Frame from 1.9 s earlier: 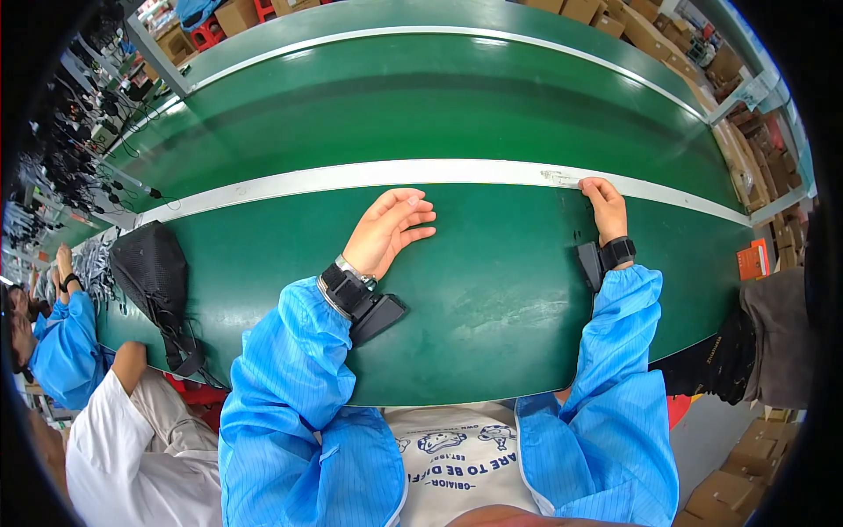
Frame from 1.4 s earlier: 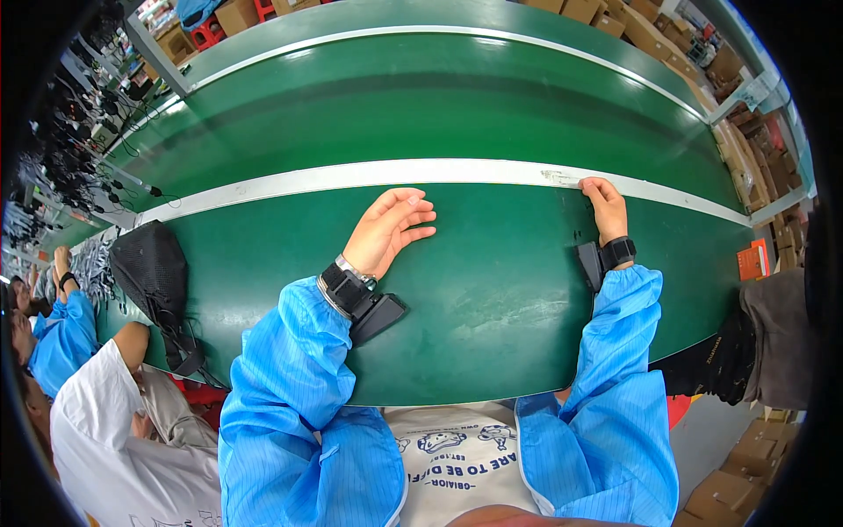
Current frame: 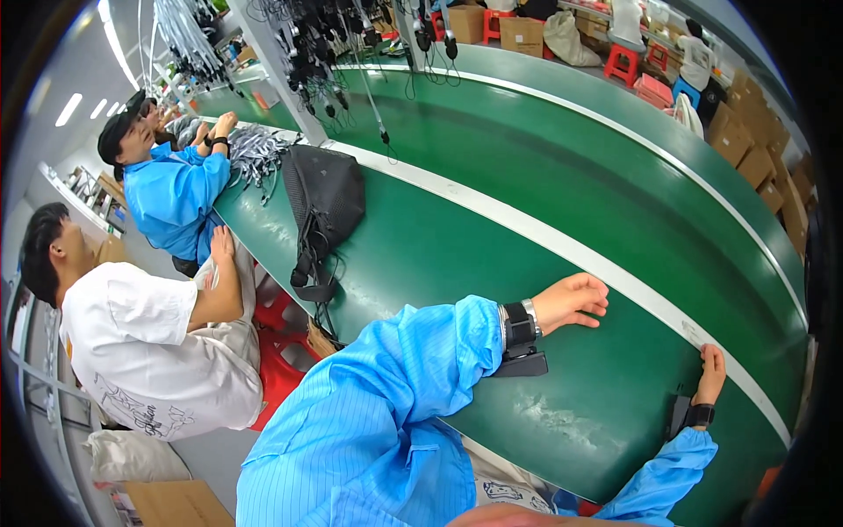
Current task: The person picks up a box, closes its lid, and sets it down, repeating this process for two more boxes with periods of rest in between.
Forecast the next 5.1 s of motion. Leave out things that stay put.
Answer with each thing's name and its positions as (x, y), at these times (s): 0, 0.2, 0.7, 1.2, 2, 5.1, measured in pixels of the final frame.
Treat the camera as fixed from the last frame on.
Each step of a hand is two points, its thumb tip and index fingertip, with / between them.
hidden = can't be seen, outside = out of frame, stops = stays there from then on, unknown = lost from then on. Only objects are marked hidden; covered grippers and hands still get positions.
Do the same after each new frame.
left hand: (603, 293)/(605, 293) (602, 292)/(605, 294) (599, 292)/(602, 292) (579, 249)/(589, 251) (585, 244)/(587, 243) unknown

